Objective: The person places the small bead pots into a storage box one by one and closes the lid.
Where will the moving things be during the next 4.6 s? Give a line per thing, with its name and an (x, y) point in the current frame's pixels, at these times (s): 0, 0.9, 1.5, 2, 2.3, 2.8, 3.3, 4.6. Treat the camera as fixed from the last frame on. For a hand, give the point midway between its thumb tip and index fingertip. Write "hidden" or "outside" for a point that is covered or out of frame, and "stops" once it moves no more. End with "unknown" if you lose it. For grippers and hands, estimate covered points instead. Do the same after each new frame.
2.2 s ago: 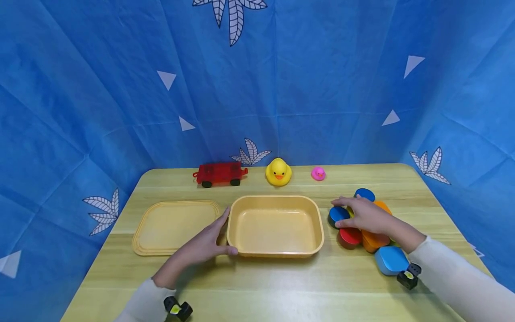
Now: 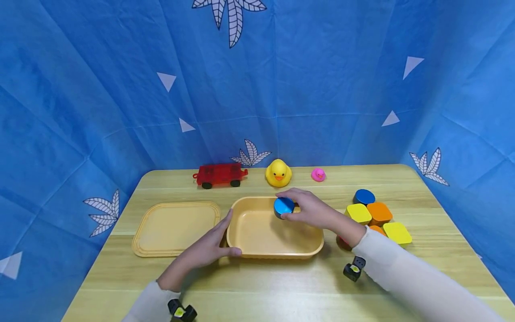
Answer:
round blue bead pot: (284, 207) (250, 217) stops
right hand: (280, 205) (247, 215) (244, 215) (254, 209) (264, 207) (285, 203) (305, 202) (358, 187)

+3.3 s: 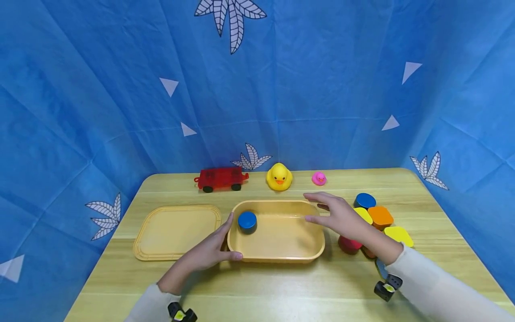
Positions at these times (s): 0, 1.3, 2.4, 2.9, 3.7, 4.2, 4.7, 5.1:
round blue bead pot: (365, 202) (365, 202) (364, 199) (363, 193) (332, 191) (310, 199) (289, 208) (277, 214)
right hand: (305, 205) (359, 190) (357, 194) (357, 188) (327, 187) (305, 196) (284, 205) (273, 211)

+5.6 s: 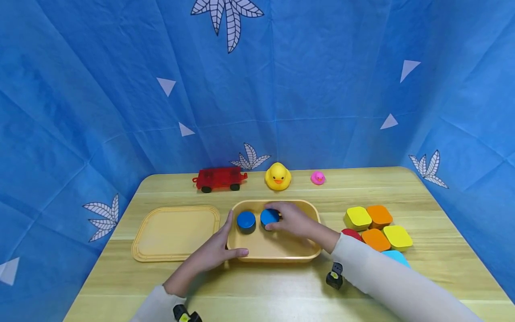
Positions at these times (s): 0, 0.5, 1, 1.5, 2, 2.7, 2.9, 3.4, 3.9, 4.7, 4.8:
round red bead pot: (351, 233) (351, 233) (351, 233) (351, 233) (351, 233) (351, 233) (351, 233) (351, 233) (349, 241) (345, 228) (343, 226)
right hand: (266, 216) (264, 218) (267, 215) (282, 211) (306, 210) (342, 220) (348, 225) (347, 236) (345, 237) (342, 227) (341, 223)

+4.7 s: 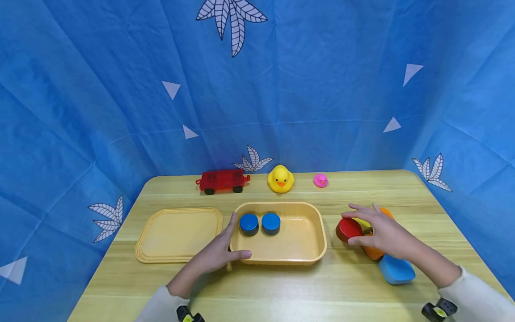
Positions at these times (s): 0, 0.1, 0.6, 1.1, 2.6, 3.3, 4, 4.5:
round red bead pot: (348, 230) (347, 227) (332, 217) (311, 215) (284, 224) stops
right hand: (345, 229) (343, 226) (329, 215) (309, 215) (282, 222) (285, 218) (303, 214) (331, 211)

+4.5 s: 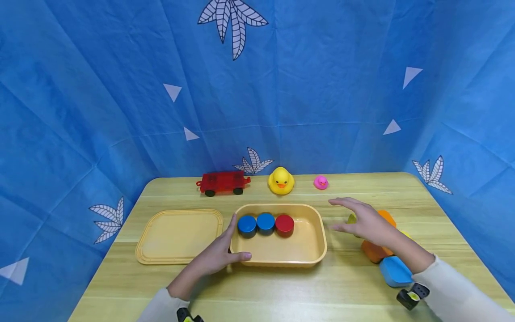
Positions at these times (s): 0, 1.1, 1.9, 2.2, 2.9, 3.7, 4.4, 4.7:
square yellow bead pot: (352, 220) (360, 223) (360, 224) (360, 221) (350, 213) (329, 210) (311, 213) (307, 216)
right hand: (331, 213) (356, 219) (356, 219) (355, 217) (347, 208) (327, 206) (308, 210) (304, 214)

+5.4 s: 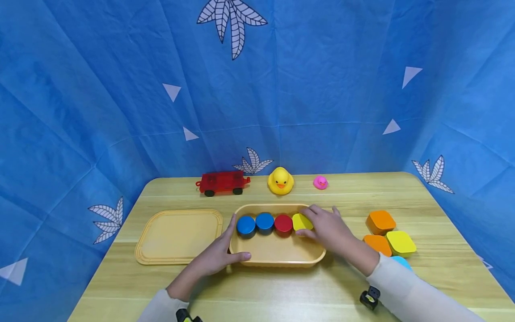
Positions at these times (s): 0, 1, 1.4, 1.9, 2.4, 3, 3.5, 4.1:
right hand: (300, 221) (300, 223) (299, 222) (293, 221) (291, 219) (305, 217) (327, 216) (358, 229)

